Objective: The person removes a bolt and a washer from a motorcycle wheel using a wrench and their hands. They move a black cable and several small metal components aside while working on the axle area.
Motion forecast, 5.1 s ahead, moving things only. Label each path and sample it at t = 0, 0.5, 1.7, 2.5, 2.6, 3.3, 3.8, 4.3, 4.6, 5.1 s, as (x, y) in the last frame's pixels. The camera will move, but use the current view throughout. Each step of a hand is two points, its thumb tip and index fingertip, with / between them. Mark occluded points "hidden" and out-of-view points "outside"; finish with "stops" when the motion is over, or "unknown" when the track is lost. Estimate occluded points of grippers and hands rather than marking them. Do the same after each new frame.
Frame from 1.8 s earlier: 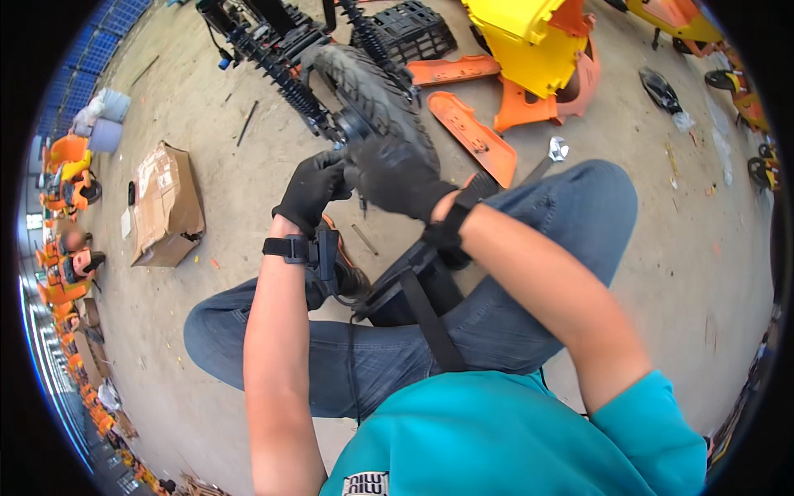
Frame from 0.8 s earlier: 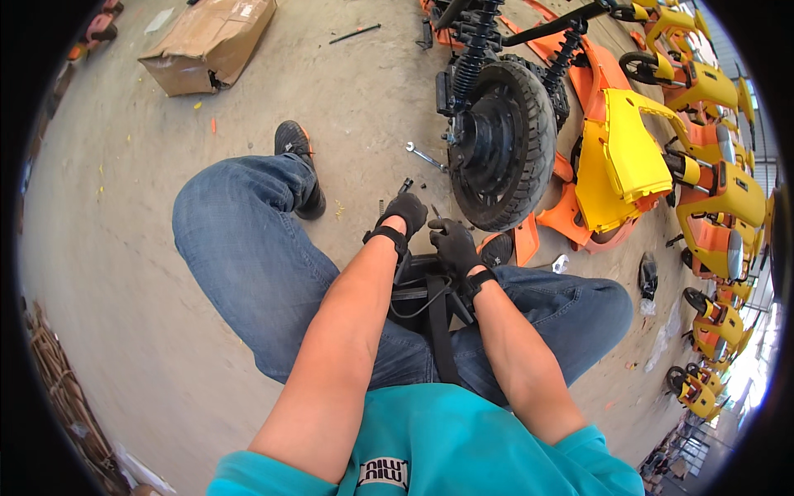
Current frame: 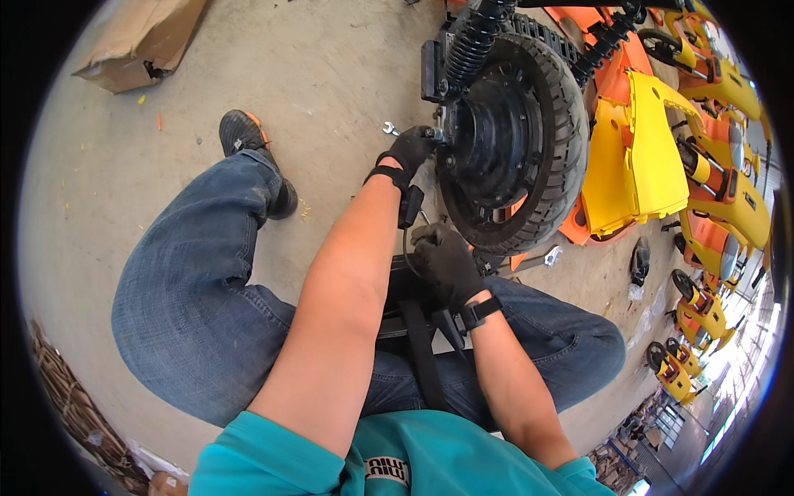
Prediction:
left hand: (436, 141)/(437, 137) (426, 176)/(430, 180) (416, 172)/(418, 171) (411, 167)/(415, 164) (420, 170)/(423, 169) (425, 168)/(426, 168) (432, 168)/(432, 172) stops
right hand: (424, 241)/(422, 234) (429, 211)/(427, 206) (425, 184)/(430, 168) (431, 179)/(431, 166) (438, 182)/(439, 169) (428, 179)/(434, 165) (425, 185)/(428, 172) (422, 184)/(427, 170) (429, 181)/(435, 168) (434, 182)/(427, 173)

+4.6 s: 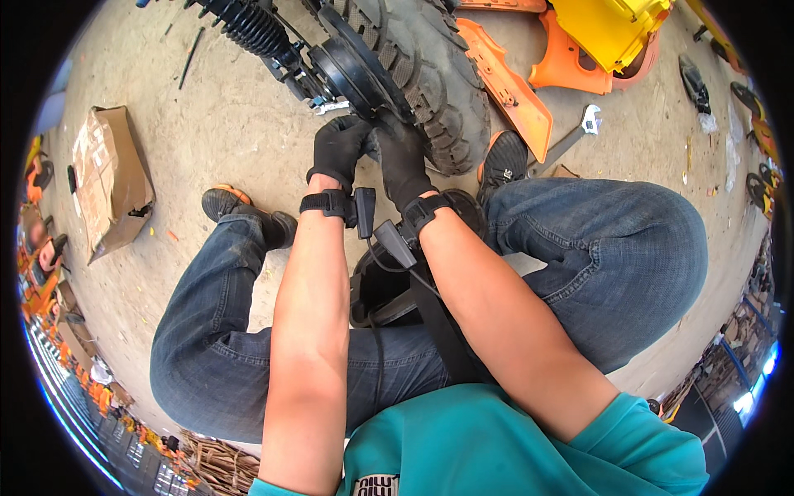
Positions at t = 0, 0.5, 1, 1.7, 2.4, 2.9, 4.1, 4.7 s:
left hand: (367, 123)/(369, 123) (366, 123)/(371, 120) (366, 122)/(372, 121) (370, 148)/(372, 122) (364, 145)/(371, 117) (368, 139)/(371, 121) (364, 135)/(373, 120) (369, 139)/(373, 119)

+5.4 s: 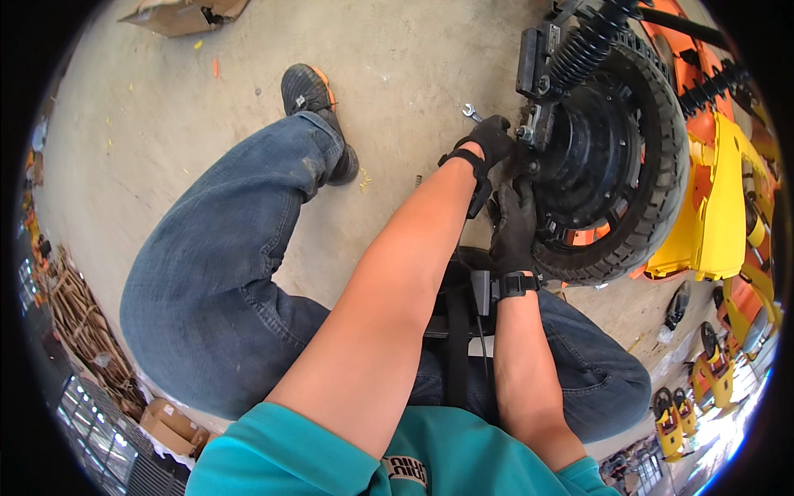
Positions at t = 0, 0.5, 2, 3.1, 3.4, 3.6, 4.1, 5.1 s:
left hand: (511, 145)/(506, 129) (512, 145)/(502, 145) (513, 137)/(511, 141) (490, 141)/(503, 138) (490, 143)/(498, 140) (491, 151)/(499, 146) (501, 151)/(506, 153) (519, 140)/(525, 140)
right hand: (509, 189)/(514, 176) (507, 182)/(518, 174) (513, 175)/(528, 174) (507, 172)/(516, 179) (506, 173)/(519, 171) (505, 171)/(519, 168) (513, 182)/(505, 177) (515, 179)/(511, 179)

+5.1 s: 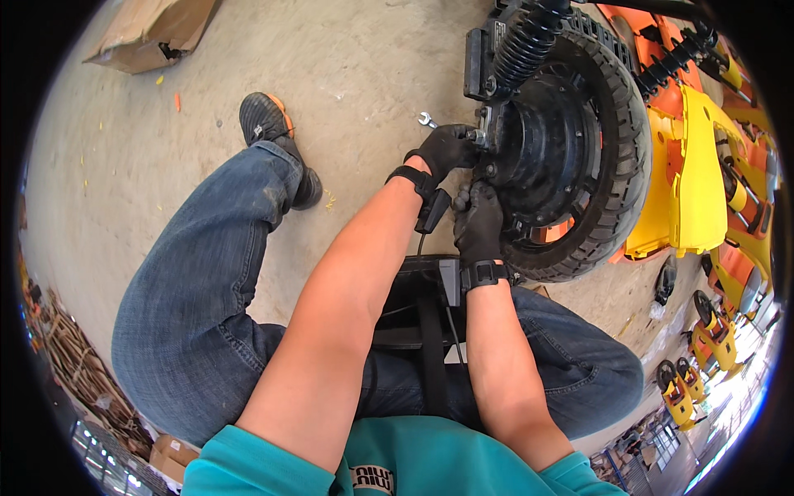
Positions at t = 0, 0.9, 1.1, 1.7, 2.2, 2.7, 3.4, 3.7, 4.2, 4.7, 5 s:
left hand: (477, 143)/(484, 142) (456, 159)/(459, 153) (452, 156)/(457, 154) (461, 152)/(467, 155) (439, 147)/(444, 151) (362, 190)/(363, 183) (434, 164)/(435, 162) (480, 157)/(482, 156) (477, 152)/(473, 150) (464, 151)/(464, 150) (451, 142)/(454, 145)
right hand: (478, 182)/(474, 183) (473, 183)/(466, 179) (469, 182)/(463, 181) (468, 187)/(461, 184) (457, 199)/(451, 198) (453, 206)/(449, 205) (451, 189)/(461, 176) (462, 178)/(470, 166) (471, 173)/(473, 166) (463, 180)/(468, 173) (438, 198)/(434, 197)

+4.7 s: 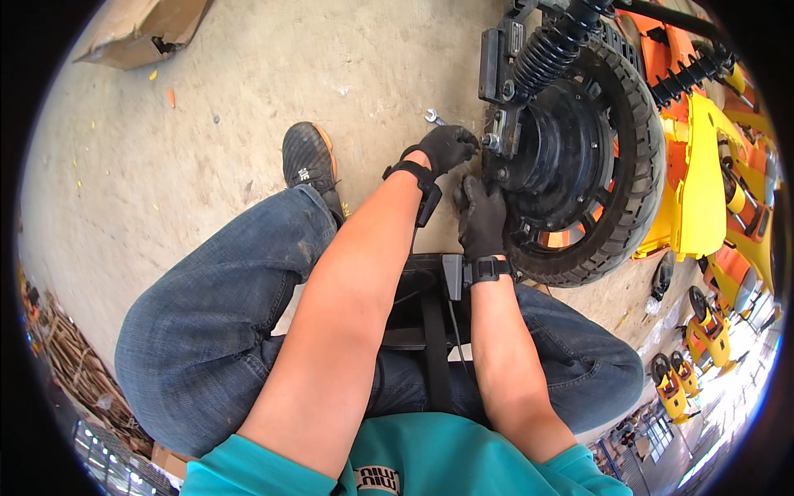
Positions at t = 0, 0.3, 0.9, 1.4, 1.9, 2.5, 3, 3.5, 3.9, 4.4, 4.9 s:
thin metal coil spring: (390, 211) (390, 211) (392, 194) (448, 181) (471, 187) (459, 177) (451, 177) (441, 179) (445, 175) (443, 172) (454, 162)
black brake cable: (476, 144) (470, 131) (478, 133) (483, 136) (482, 134) (490, 131) (487, 133) (481, 140) (484, 137) (475, 146) (480, 144)
left hand: (472, 148)/(471, 147) (460, 140)/(463, 142) (457, 145)/(452, 145) (468, 150)/(469, 150) (476, 140)/(477, 142) (475, 143)/(483, 143) (478, 145)/(485, 143) (480, 142)/(486, 143) (480, 143)/(485, 143) (490, 140)/(491, 141) (488, 136)/(483, 136)
right hand: (471, 177)/(476, 170) (445, 194)/(441, 193) (382, 206)/(394, 207) (432, 188)/(428, 190) (448, 205)/(442, 197) (453, 197)/(446, 195) (442, 203)/(437, 199) (434, 207)/(429, 204) (438, 201)/(433, 199) (436, 198)/(432, 197) (435, 194)/(432, 192)

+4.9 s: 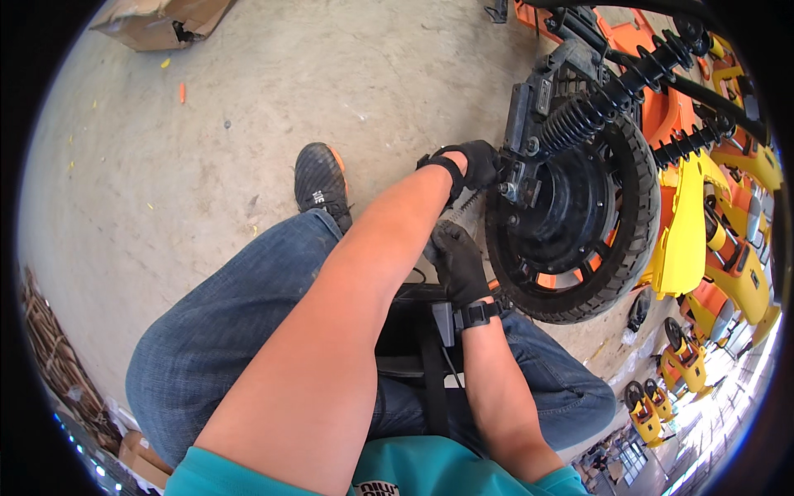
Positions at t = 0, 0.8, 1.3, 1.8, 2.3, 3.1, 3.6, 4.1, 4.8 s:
thin metal coil spring: (466, 206) (463, 198) (467, 202) (453, 219) (439, 236) (431, 250) (431, 251) (449, 230) (449, 223)
black brake cable: (485, 186) (483, 183) (483, 185) (472, 189) (467, 194) (472, 199) (474, 196) stops
right hand: (439, 231)/(436, 228) (445, 227)/(445, 219) (447, 227)/(447, 219) (427, 239)/(423, 227) (454, 233)/(445, 223) (450, 225)/(437, 225) (452, 226)/(439, 223) (462, 220)/(453, 217) (467, 206)/(456, 205)

